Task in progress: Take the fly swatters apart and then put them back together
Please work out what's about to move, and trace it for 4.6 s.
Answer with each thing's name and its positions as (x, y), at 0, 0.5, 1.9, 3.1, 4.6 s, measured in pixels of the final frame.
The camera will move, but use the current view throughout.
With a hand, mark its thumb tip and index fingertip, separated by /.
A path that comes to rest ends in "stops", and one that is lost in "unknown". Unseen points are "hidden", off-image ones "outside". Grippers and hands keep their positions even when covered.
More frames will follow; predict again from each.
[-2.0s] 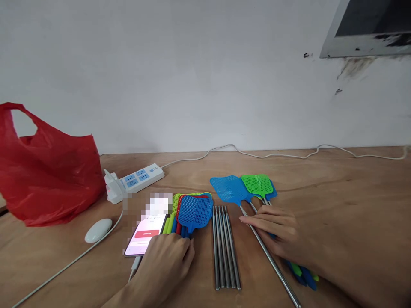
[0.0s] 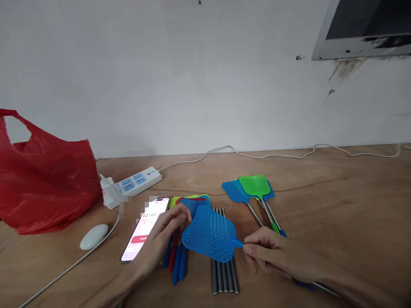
blue swatter head: (210, 234) (211, 227) (193, 210) stops
steel telescopic rod: (294, 273) (292, 266) (284, 243) (233, 250) (233, 250)
green swatter head: (255, 186) (255, 186) (255, 186) (255, 186) (244, 171)
green handle grip: (275, 228) (275, 228) (275, 228) (275, 228) (283, 259)
left hand: (187, 213)/(189, 227) (200, 226)/(187, 242) (183, 205)/(186, 204) (199, 233)/(205, 224) (197, 234)/(203, 236)
right hand: (238, 248)/(256, 274) (237, 250)/(253, 275) (255, 203)/(246, 216) (256, 214)/(248, 210) (257, 200)/(250, 201)

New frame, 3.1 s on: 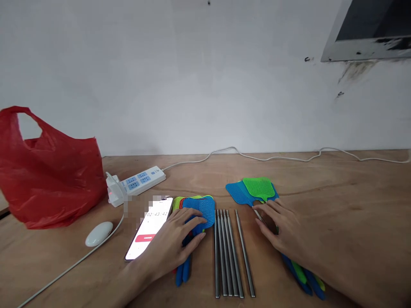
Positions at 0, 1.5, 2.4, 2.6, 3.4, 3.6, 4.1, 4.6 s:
green swatter head: (259, 187) (249, 173) (298, 204) (286, 199) (268, 211) (263, 218) (278, 218) (278, 219)
green handle grip: (299, 272) (292, 266) (213, 246) (209, 249) (203, 239) (205, 247) hidden hidden
steel telescopic rod: hidden (266, 212) (247, 226) (243, 226) (233, 223) (233, 234) (229, 239) (228, 245)
left hand: (203, 234)/(209, 225) (201, 236)/(207, 238) (212, 254)/(215, 246) (213, 257)/(208, 257) (204, 244)/(200, 251) (202, 255)/(199, 260) (214, 243)/(207, 250) (209, 250)/(201, 259)
right hand: (261, 218)/(253, 213) (264, 203)/(255, 204) (258, 219)/(251, 221) (258, 229)/(246, 218) (260, 226)/(248, 212) (252, 234)/(245, 229) (242, 238)/(248, 242) (251, 242)/(254, 250)

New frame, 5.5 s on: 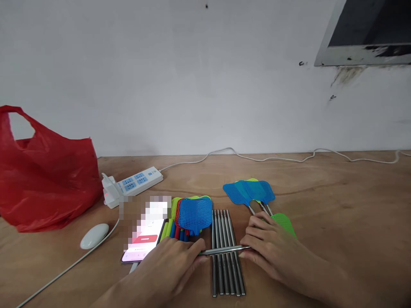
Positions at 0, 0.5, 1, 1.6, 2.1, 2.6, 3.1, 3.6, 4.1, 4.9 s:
green swatter head: (283, 225) (290, 228) (305, 221) (281, 221) (271, 222) (272, 197) (269, 190) (268, 187) (243, 177) (243, 183)
green handle grip: hidden hidden (188, 256) (177, 249) (197, 243) (214, 241) (221, 241) (216, 248) (188, 240) (194, 266)
steel telescopic rod: (225, 250) (224, 252) (227, 245) (220, 236) (224, 234) (232, 225) (235, 224) (236, 221) (275, 247) (277, 255)
left hand: (203, 256)/(195, 269) (204, 258)/(197, 270) (194, 259)/(187, 267) (183, 251)/(176, 263) (203, 244)/(198, 256) (216, 246)/(216, 253) (226, 241)/(218, 262) (225, 241)/(210, 263) (199, 224)/(196, 220) (205, 254)/(202, 245)
right hand: (240, 248)/(245, 253) (242, 243)/(248, 255) (254, 238)/(252, 243) (273, 211)/(271, 213) (275, 199)/(270, 219) (244, 212)/(236, 215) (248, 205)/(241, 209) (247, 199)/(245, 208) (250, 198)/(246, 214) (252, 206)/(250, 226)

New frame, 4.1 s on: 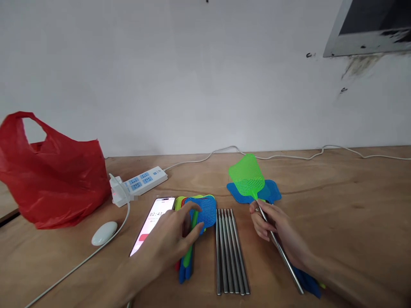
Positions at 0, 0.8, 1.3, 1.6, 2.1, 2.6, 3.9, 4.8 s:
green swatter head: (247, 176) (247, 182) (237, 190) (226, 199) (207, 239) (197, 208) (202, 210) (205, 212)
green handle grip: (191, 240) (198, 264) (194, 267) stops
steel telescopic rod: (279, 247) (281, 255) (282, 263) (288, 271) (299, 294) (283, 277) (283, 258) (274, 254)
left hand: (203, 222)/(200, 219) (209, 252)/(206, 243) (193, 243)/(200, 242) (194, 219)/(197, 208) (188, 220)/(201, 214) (186, 201)/(188, 207) (193, 206)/(193, 203) (197, 223)/(204, 227)
right hand: (254, 198)/(250, 213) (256, 206)/(254, 225) (251, 214)/(251, 234) (251, 225)/(267, 248) (244, 254)/(271, 278) (243, 240)/(260, 266) (254, 209)/(253, 224) (256, 206)/(252, 218)

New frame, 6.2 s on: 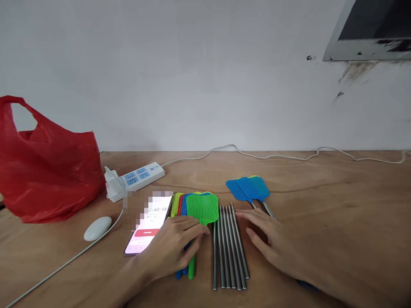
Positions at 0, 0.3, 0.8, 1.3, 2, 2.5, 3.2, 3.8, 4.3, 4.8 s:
blue swatter head: (240, 189) (240, 189) (241, 190) (240, 180) (235, 184) (239, 185) (237, 187) (240, 184) (237, 187) (225, 206)
steel rod with blue grip: hidden hidden (270, 231) (271, 236) (282, 242) (282, 242) (282, 246) (283, 245) (288, 250) (299, 261)
left hand: (200, 234)/(209, 237) (201, 248)/(209, 253) (205, 251)/(207, 257) (207, 249)/(205, 255) (209, 256)/(210, 261) (213, 261)/(222, 258) (214, 270)/(228, 250) (213, 266)/(223, 263) (212, 257)/(219, 257) (193, 217)/(203, 192)
right hand: (248, 230)/(233, 217) (252, 225)/(240, 220) (263, 220)/(254, 209) (256, 216)/(255, 201) (254, 204)/(254, 203) (254, 202)/(252, 205) (252, 205)/(250, 207) (254, 201)/(253, 205) (253, 205)/(256, 218) (253, 225)/(256, 246)

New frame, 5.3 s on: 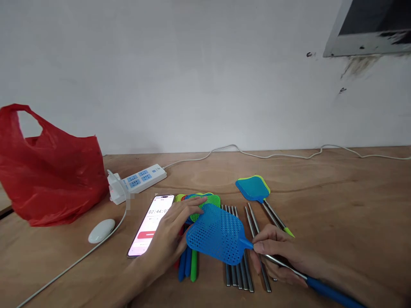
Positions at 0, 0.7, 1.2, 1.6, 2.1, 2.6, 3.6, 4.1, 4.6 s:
blue swatter head: (216, 234) (202, 211) (215, 226) (212, 211) (197, 211) stops
steel rod with blue grip: (307, 279) (300, 263) (298, 265) (296, 264) (292, 251) (291, 251) (223, 232) (220, 230) (223, 242)
left hand: (194, 224)/(204, 216) (190, 196)/(192, 200) (199, 208)/(201, 200) (203, 213)/(204, 208) (186, 201)/(190, 197) (193, 206)/(192, 199) (210, 240)/(212, 237) (209, 236)/(207, 234) (221, 246)/(213, 255)
right hand: (250, 243)/(256, 277) (251, 226)/(252, 242) (253, 233)/(234, 233) (251, 230)/(233, 222) (255, 205)/(245, 214) (257, 203)/(249, 220) (245, 228)/(239, 225) (241, 227)/(236, 229) (249, 239)/(260, 253)

